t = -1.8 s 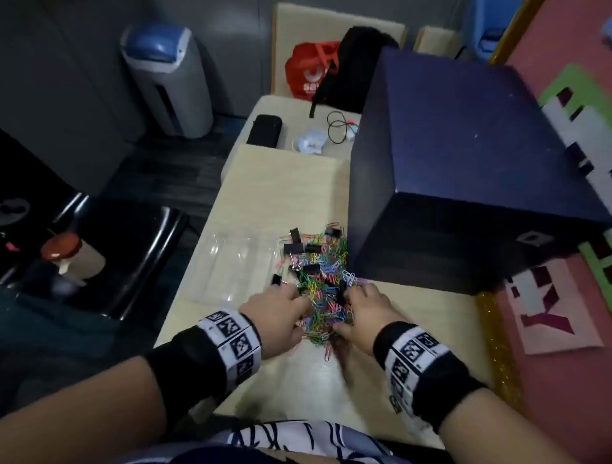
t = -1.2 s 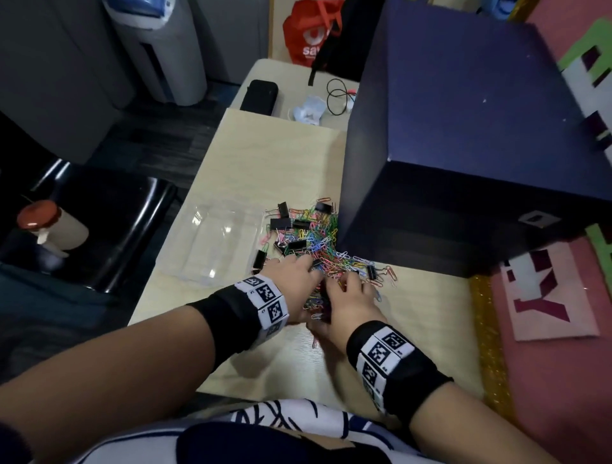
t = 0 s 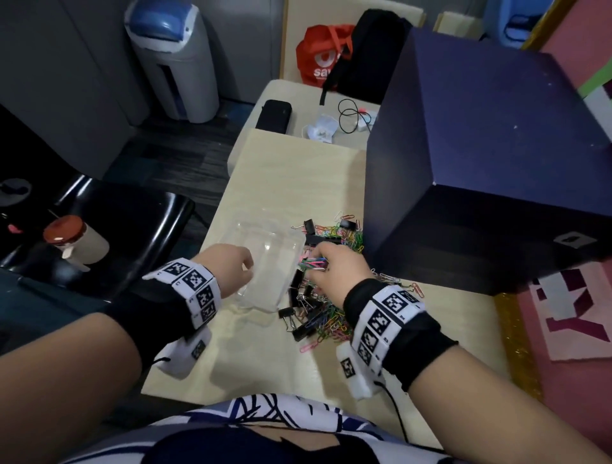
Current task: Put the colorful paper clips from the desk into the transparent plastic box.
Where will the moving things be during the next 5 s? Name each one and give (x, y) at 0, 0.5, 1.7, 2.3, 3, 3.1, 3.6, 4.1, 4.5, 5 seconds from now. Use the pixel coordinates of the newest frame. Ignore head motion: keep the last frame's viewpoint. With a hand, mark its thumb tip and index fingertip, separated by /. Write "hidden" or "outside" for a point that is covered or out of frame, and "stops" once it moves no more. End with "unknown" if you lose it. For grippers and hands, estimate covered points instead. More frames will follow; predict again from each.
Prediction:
bunch of colorful paper clips: (317, 262) (276, 261) (276, 261) hidden hidden hidden hidden hidden hidden hidden
bunch of colorful paper clips: hidden hidden (351, 307) (273, 253) hidden hidden hidden hidden hidden hidden
bunch of colorful paper clips: hidden hidden (362, 305) (326, 259) hidden hidden hidden hidden hidden hidden
left hand: (250, 268)/(249, 267) (260, 262)/(261, 247) (337, 310)/(344, 301) (280, 260)/(269, 250) (302, 283)/(309, 278) (317, 307)/(328, 296) (320, 295)/(325, 288) (315, 282)/(321, 277) (333, 278)/(340, 269) (351, 301)/(361, 277)
right hand: (307, 270)/(308, 263) (319, 268)/(323, 257) (378, 307)/(363, 294) (316, 265)/(327, 262) (363, 301)/(344, 263) (367, 310)/(349, 276) (353, 300)/(343, 283) (350, 300)/(339, 279) (360, 302)/(365, 289) (378, 319)/(392, 297)

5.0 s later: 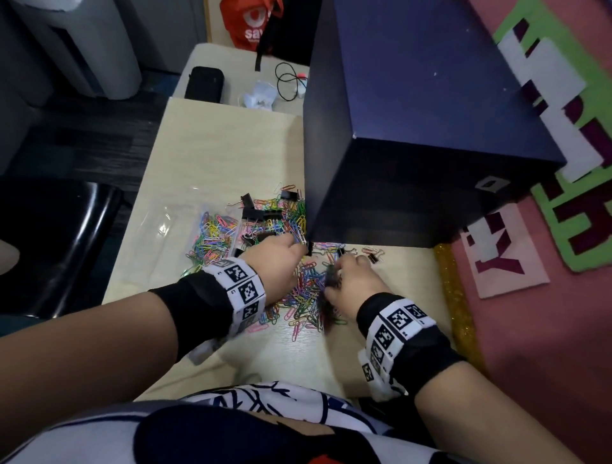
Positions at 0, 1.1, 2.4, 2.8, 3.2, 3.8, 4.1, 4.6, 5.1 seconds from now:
bunch of colorful paper clips: hidden hidden (311, 290) (310, 276) (269, 244) hidden hidden hidden hidden
bunch of colorful paper clips: hidden hidden (295, 288) (286, 268) (218, 235) hidden hidden hidden hidden
left hand: (296, 273)/(305, 247) (240, 239)/(244, 229) (272, 285)/(284, 277) (280, 271)/(283, 260) (220, 238)/(216, 224) (210, 238)/(223, 219) (262, 279)/(278, 269) (273, 314)/(294, 285) (276, 291)/(290, 283)
right hand: (326, 287)/(338, 264) (267, 245)/(263, 240) (301, 317)/(320, 275) (317, 283)/(315, 270) (261, 248)/(266, 236) (292, 276)/(281, 254) (322, 282)/(311, 270) (337, 306)/(330, 283) (328, 287)/(326, 281)

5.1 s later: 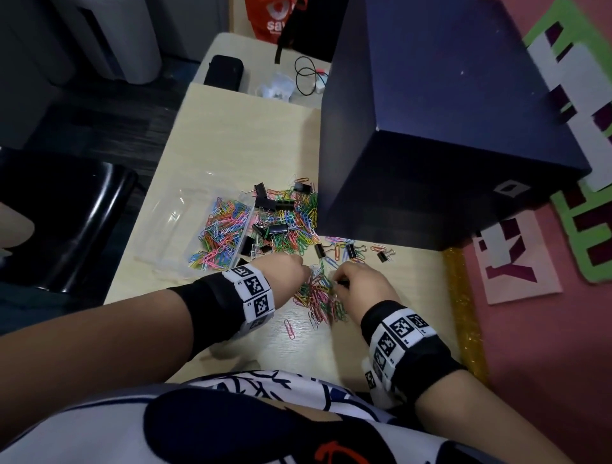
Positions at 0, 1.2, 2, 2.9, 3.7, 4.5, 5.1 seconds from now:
left hand: (284, 281)/(297, 275) (232, 227)/(225, 216) (213, 252)/(217, 253) (265, 296)/(274, 279) (300, 256)/(311, 253) (304, 262)/(319, 255) (309, 250)/(317, 244)
right hand: (336, 281)/(334, 275) (281, 260)/(283, 257) (288, 252)/(290, 246) (366, 298)/(371, 280) (354, 272)/(342, 262) (379, 264)/(378, 259) (382, 270)/(378, 240)

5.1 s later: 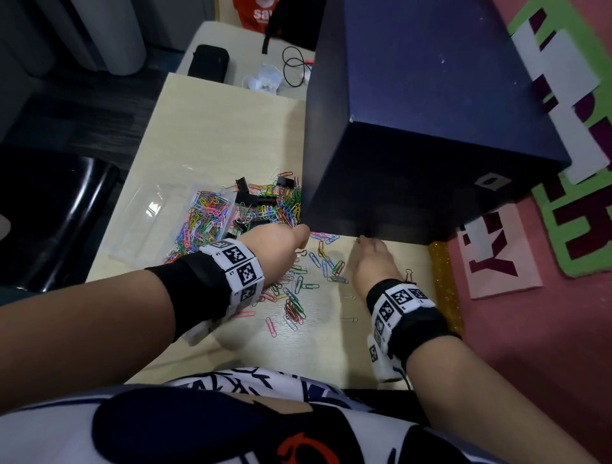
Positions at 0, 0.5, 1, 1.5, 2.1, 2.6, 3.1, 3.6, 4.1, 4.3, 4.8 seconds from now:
black binder clip: hidden hidden hidden hidden hidden hidden hidden (224, 300) (322, 259) (350, 245) (350, 245)
black binder clip: hidden hidden hidden hidden hidden hidden (230, 296) (251, 283) (346, 265) (355, 263) (377, 259)
left hand: (290, 246)/(299, 240) (279, 244)/(283, 234) (310, 248)/(315, 237) (285, 288)/(297, 263) (216, 289)/(226, 276) (206, 299)/(216, 285) (197, 305)/(211, 288) (207, 310)/(223, 293) (303, 260)/(320, 238) (287, 266)/(307, 255) (190, 272)/(210, 254)
right hand: (366, 265)/(363, 235) (342, 257)/(337, 229) (354, 290)/(357, 270) (320, 301)/(316, 289) (308, 272)/(305, 258) (241, 293)/(238, 275) (231, 302)/(227, 283) (254, 279)/(246, 276) (340, 267)/(342, 257) (346, 272)/(351, 251) (224, 313)/(216, 296)

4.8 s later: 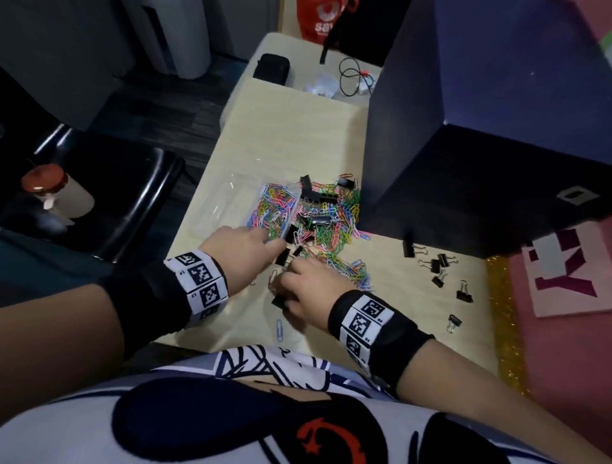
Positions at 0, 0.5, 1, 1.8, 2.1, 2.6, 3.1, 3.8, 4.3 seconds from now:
transparent plastic box: (245, 206) (246, 191) stops
bunch of colorful paper clips: hidden hidden hidden (348, 272) (343, 276) (342, 261) (309, 212) hidden hidden
bunch of colorful paper clips: hidden hidden hidden (328, 269) (333, 272) (329, 255) (267, 206) hidden hidden
black binder clip: (280, 301) (281, 298) (329, 282) (400, 257) stops
left hand: (260, 255)/(278, 241) (259, 248)/(270, 241) (273, 262)/(283, 255) (313, 287)/(316, 256) (317, 279)/(327, 255) (320, 256)/(319, 253) (268, 201)/(264, 196) (298, 239)/(310, 233) (299, 259)/(319, 239)
right hand: (286, 297)/(278, 281) (284, 295)/(282, 290) (383, 250)/(390, 237) (337, 283)/(360, 249) (329, 302)/(346, 260) (354, 268)/(347, 255) (307, 217)/(310, 209) (337, 271)/(325, 241) (334, 240)/(333, 205)

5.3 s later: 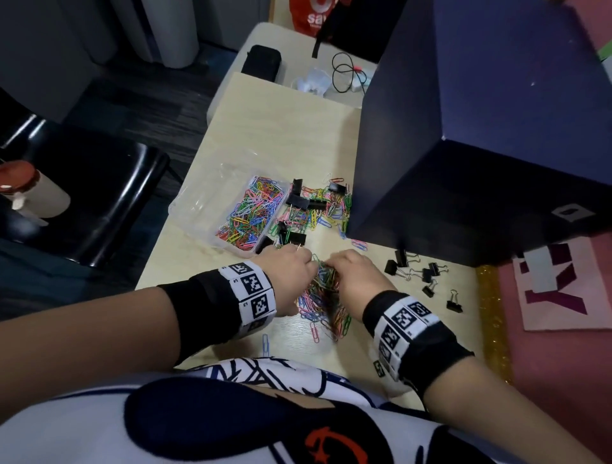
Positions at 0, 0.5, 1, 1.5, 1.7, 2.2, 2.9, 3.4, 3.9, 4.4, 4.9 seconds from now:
bunch of colorful paper clips: (328, 277) (332, 285) (341, 265) (323, 231) (306, 217) (264, 191) hidden hidden hidden hidden hidden
bunch of colorful paper clips: (314, 279) (321, 285) (319, 260) (263, 206) (242, 214) hidden hidden hidden hidden hidden hidden
black binder clip: hidden hidden hidden (297, 247) (297, 247) (297, 247) (297, 247) (300, 251) (379, 277) (422, 268) (423, 268)
left hand: (300, 305)/(312, 265) (306, 275)/(315, 268) (319, 265)/(318, 251) (263, 214)/(258, 201) (239, 210)/(237, 199) (234, 203)/(237, 184) (266, 243)/(268, 222) (244, 280)/(259, 272) (298, 288)/(290, 276) (353, 263)/(365, 243) (311, 291)/(325, 270)
right hand: (346, 282)/(322, 257) (327, 298)/(331, 272) (343, 271)/(344, 258) (314, 238)/(319, 226) (297, 227)/(301, 214) (262, 198)/(271, 176) (330, 267)/(322, 256) (323, 268)/(305, 253) (385, 265)/(386, 262) (419, 282)/(425, 261) (358, 277)/(347, 259)

